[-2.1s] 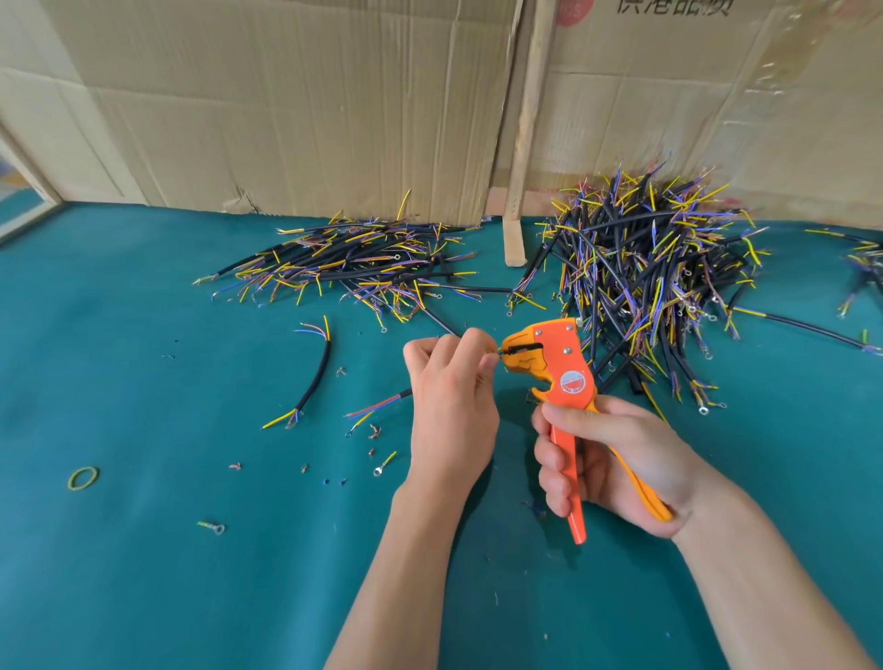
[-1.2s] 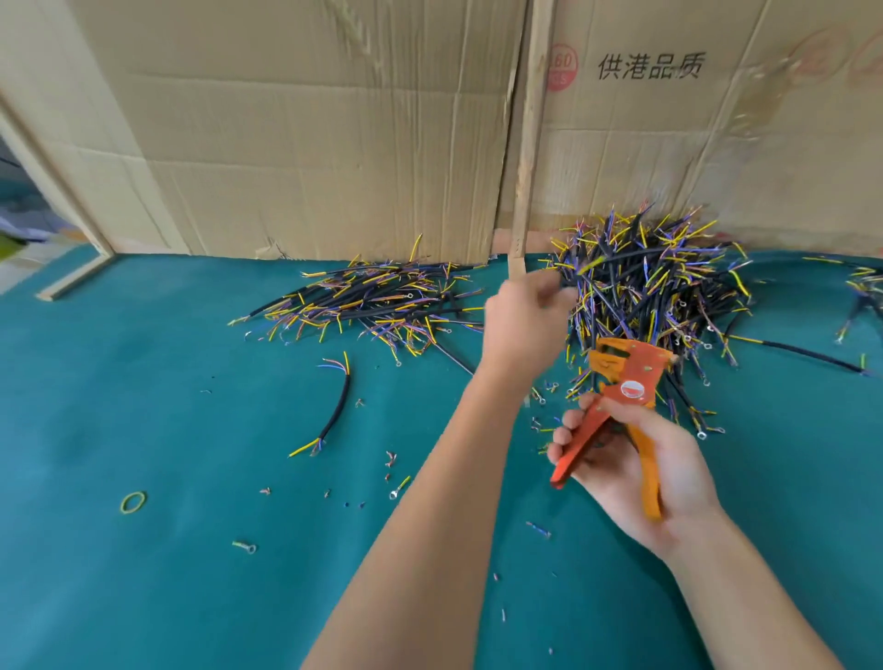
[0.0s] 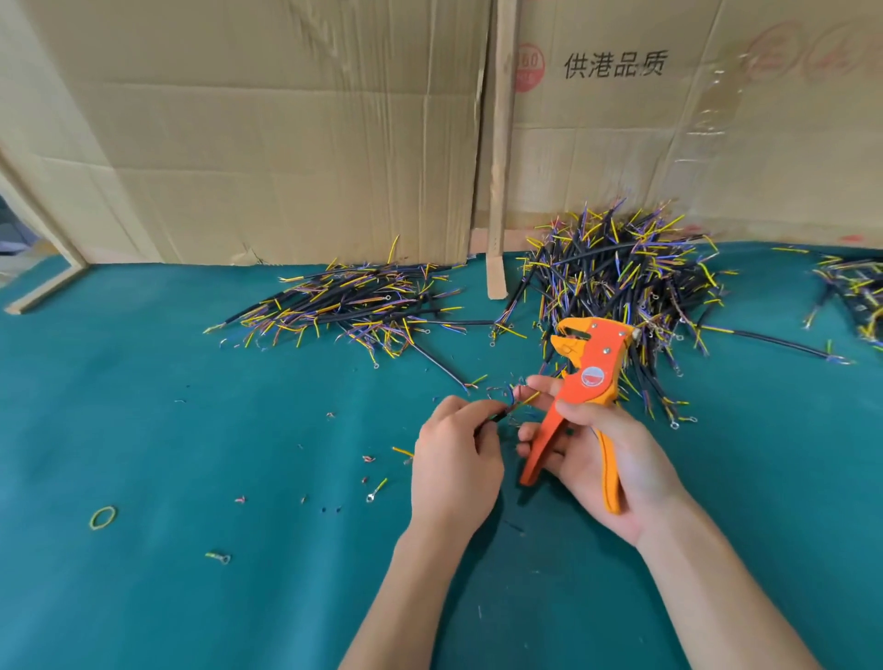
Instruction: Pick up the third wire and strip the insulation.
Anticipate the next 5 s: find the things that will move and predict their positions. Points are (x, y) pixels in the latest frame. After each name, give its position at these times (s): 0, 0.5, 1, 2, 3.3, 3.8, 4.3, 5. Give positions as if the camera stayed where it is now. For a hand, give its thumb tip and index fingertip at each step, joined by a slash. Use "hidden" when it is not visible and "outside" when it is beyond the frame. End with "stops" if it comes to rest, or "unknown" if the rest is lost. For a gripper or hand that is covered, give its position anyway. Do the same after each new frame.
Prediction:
orange wire stripper: (590, 380) (577, 384) (543, 408) (535, 411) (542, 407) (531, 411) stops
short black cable with colored leads: (494, 417) (484, 405) (444, 394) (446, 396) (433, 394) (444, 395) stops
left hand: (486, 423)/(507, 405) (500, 396)/(512, 390) (458, 390)/(461, 392) (459, 395)/(462, 396) (446, 394)/(451, 396) (455, 400)/(459, 399) stops
right hand: (554, 407)/(523, 385) (543, 418)/(517, 397) (518, 465)/(498, 447) (494, 446)/(518, 464) (509, 468)/(499, 443) (496, 484)/(492, 452) (501, 478)/(497, 452) (493, 453)/(507, 458)

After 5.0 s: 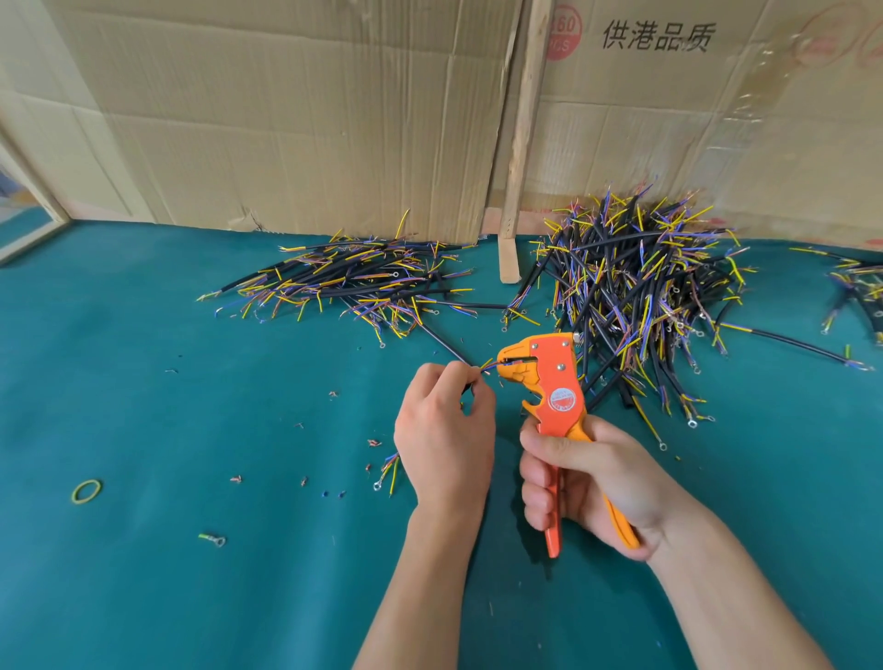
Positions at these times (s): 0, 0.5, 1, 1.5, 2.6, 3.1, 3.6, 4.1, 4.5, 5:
orange wire stripper: (560, 401) (568, 393) (568, 404) (571, 402) (626, 374) (630, 375) (649, 368) (646, 367) (635, 371) (598, 381)
short black cable with colored leads: (469, 383) (471, 385) (463, 387) (468, 389) (478, 366) hidden hidden hidden hidden hidden
short black cable with colored leads: (443, 343) (443, 343) (443, 343) (443, 343) (443, 343) (455, 356) (514, 345) (534, 399) (503, 356) (456, 341)
left hand: (473, 387)/(477, 385) (479, 378)/(485, 380) (479, 375)/(487, 375) (482, 377)/(491, 372) (484, 362)/(500, 349) (424, 351)/(445, 341) (495, 359)/(499, 357) (521, 447)/(523, 421) (429, 357)/(436, 356) (442, 306)/(448, 318)
right hand: (515, 444)/(528, 450) (516, 430)/(548, 447) (542, 463)/(525, 446) (532, 444)/(539, 447) (591, 412)/(566, 402) (596, 410)/(566, 397) (609, 392)/(570, 367) (604, 389)/(562, 357) (599, 402)/(557, 369) (571, 429)/(519, 397)

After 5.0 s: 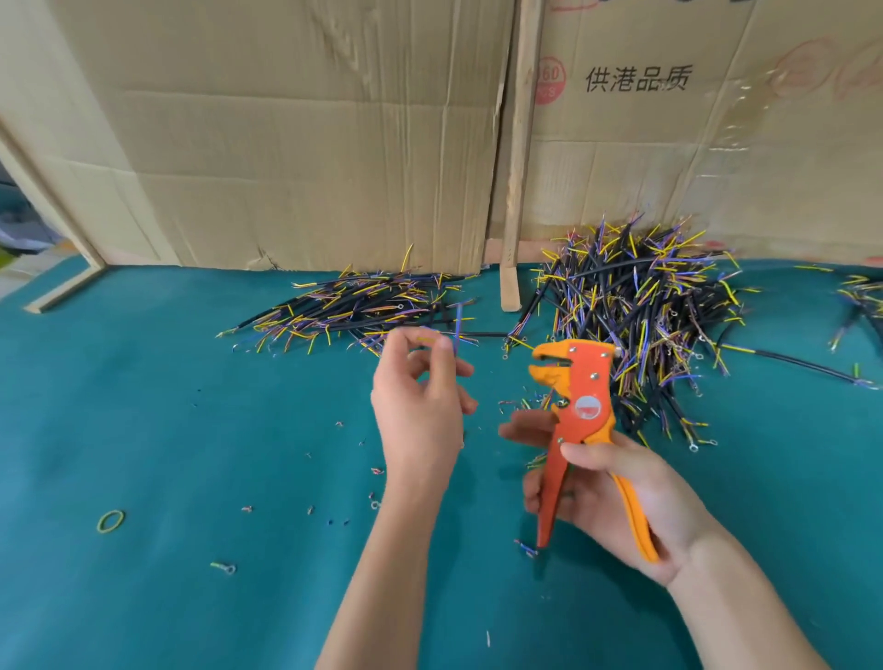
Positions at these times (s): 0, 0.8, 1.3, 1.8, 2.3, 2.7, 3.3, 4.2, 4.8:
orange wire stripper: (586, 409) (603, 402) (562, 428) (561, 430) (558, 432) (572, 429) (575, 435) (577, 428) (565, 430)
short black cable with colored leads: (450, 373) (485, 423) (458, 420) (463, 417) (466, 413) (464, 419) (464, 422) (451, 416) (464, 416)
left hand: (436, 340)/(442, 351) (506, 409)/(512, 425) (477, 394)/(483, 411) (485, 399)/(493, 408) (482, 393)/(489, 405) (479, 400)/(487, 407) (482, 404)/(488, 411) (465, 395)/(476, 400) (477, 401)/(483, 408)
right hand: (559, 457)/(513, 426) (568, 436)/(527, 401) (531, 483)/(510, 468) (526, 480)/(512, 469) (524, 485)/(514, 473) (537, 467)/(536, 473) (550, 494)/(542, 484) (541, 475)/(539, 467) (523, 468)/(544, 484)

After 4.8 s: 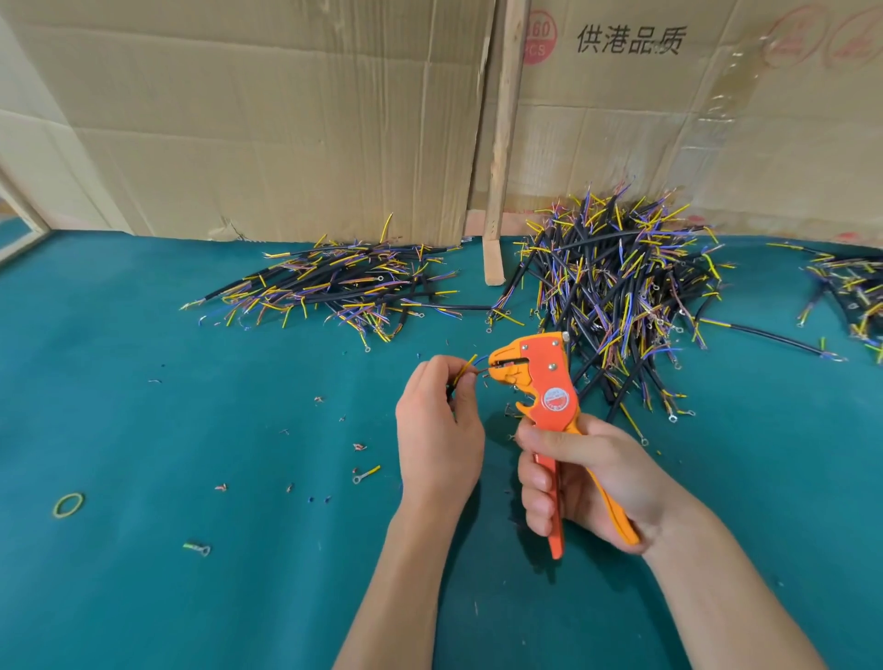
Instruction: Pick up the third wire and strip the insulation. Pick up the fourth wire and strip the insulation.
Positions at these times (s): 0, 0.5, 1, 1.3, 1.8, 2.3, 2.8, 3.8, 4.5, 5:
orange wire stripper: (555, 401) (635, 364) (591, 380) (584, 381) (561, 389) (579, 384) (568, 392) (567, 401) (573, 402) (574, 394)
short black cable with colored leads: (451, 388) (497, 366) hidden hidden hidden hidden hidden hidden hidden hidden
short black cable with colored leads: hidden hidden hidden hidden (472, 393) (510, 429) (485, 438) (469, 392) (468, 398) (455, 402)
left hand: (463, 374)/(470, 381) (510, 363)/(524, 334) (382, 334)/(352, 338) (358, 334)/(354, 348) (498, 452)/(497, 474) (457, 427)/(464, 428) (488, 367)/(501, 363) (468, 385)/(488, 376) (469, 391)/(490, 380) (477, 378)/(478, 378)
right hand: (512, 439)/(533, 454) (596, 394)/(575, 390) (556, 424)/(533, 411) (548, 426)/(528, 412) (532, 427)/(491, 410) (559, 427)/(502, 401) (543, 436)/(489, 413) (538, 453)/(512, 450) (538, 437)/(540, 458) (540, 415)/(533, 437)

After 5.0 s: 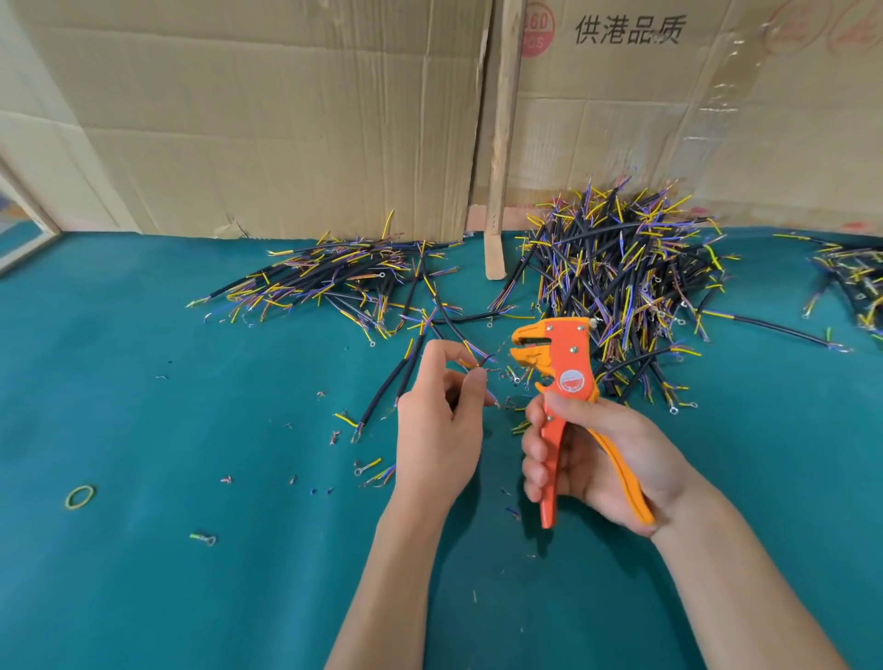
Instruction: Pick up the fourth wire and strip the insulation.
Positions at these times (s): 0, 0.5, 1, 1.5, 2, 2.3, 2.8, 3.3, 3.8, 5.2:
orange wire stripper: (571, 384) (544, 398) (550, 403) (553, 388) (633, 359) (651, 352) (597, 367) (570, 379) (559, 384) (561, 391)
short black cable with colored leads: (454, 394) (457, 394) (463, 402) (466, 396) (556, 339) hidden hidden hidden hidden hidden
short black cable with colored leads: (382, 392) (382, 392) (382, 392) (382, 392) (382, 392) (376, 378) (367, 354) (465, 382) (452, 386) (442, 389)
left hand: (476, 370)/(477, 370) (472, 380)/(471, 388) (475, 396)/(476, 398) (481, 382)/(481, 389) (575, 319)/(575, 303) (410, 352)/(416, 339) (361, 352)/(358, 363) (478, 383)/(496, 354) (470, 362)/(478, 372) (465, 363)/(474, 376)
right hand: (537, 405)/(531, 427) (516, 449)/(505, 444) (518, 441)/(524, 455) (518, 407)/(538, 439) (607, 382)/(575, 385) (628, 368)/(596, 364) (560, 394)/(541, 390) (532, 416)/(516, 406) (520, 423)/(508, 414) (524, 409)/(542, 444)

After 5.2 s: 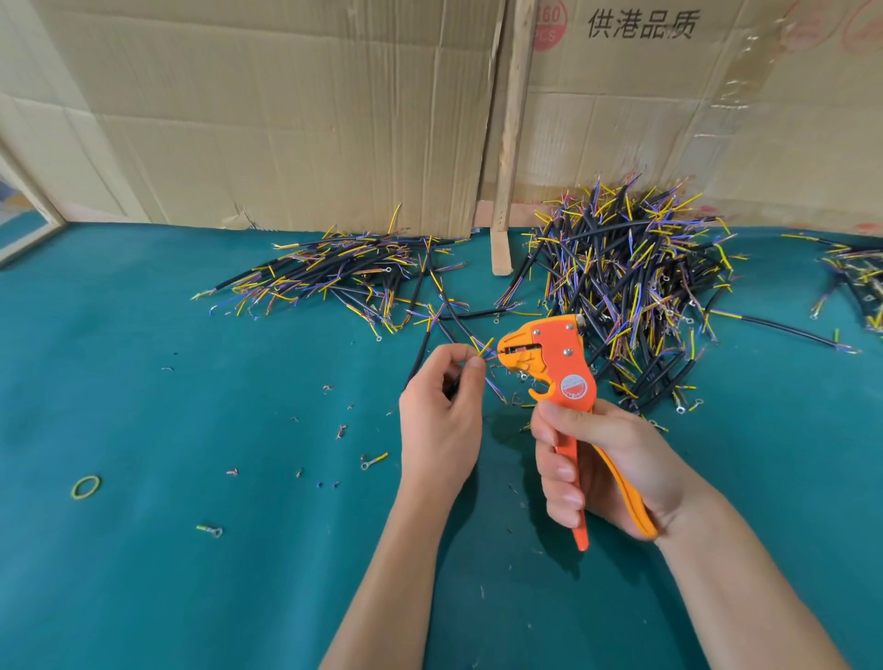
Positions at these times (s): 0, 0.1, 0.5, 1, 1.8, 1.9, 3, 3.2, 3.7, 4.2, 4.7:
orange wire stripper: (571, 388) (569, 380) (590, 382) (592, 392) (632, 360) (649, 357) (579, 377) (572, 379) (569, 380) (581, 382) (586, 389)
short black cable with colored leads: (453, 384) (454, 384) (450, 380) (461, 388) (476, 369) (552, 338) hidden hidden hidden hidden hidden
short black cable with colored leads: (419, 356) (419, 356) (419, 356) (419, 356) (419, 356) (419, 356) (489, 387) (480, 381) (461, 377) stops
left hand: (473, 358)/(482, 372) (476, 359)/(485, 371) (473, 359)/(479, 378) (488, 374)/(489, 392) (490, 364)/(511, 352) (547, 336)/(576, 321) (474, 384)/(485, 350) (474, 365)/(486, 349) (467, 364)/(475, 361) (479, 356)/(491, 357) (483, 359)/(497, 363)
right hand: (534, 406)/(551, 441) (533, 399)/(552, 434) (562, 418)/(546, 421) (567, 440)/(558, 442) (599, 387)/(576, 395) (618, 383)/(590, 389) (548, 405)/(510, 400) (541, 408)/(508, 403) (531, 417)/(501, 406) (549, 419)/(511, 413) (550, 416)/(557, 439)

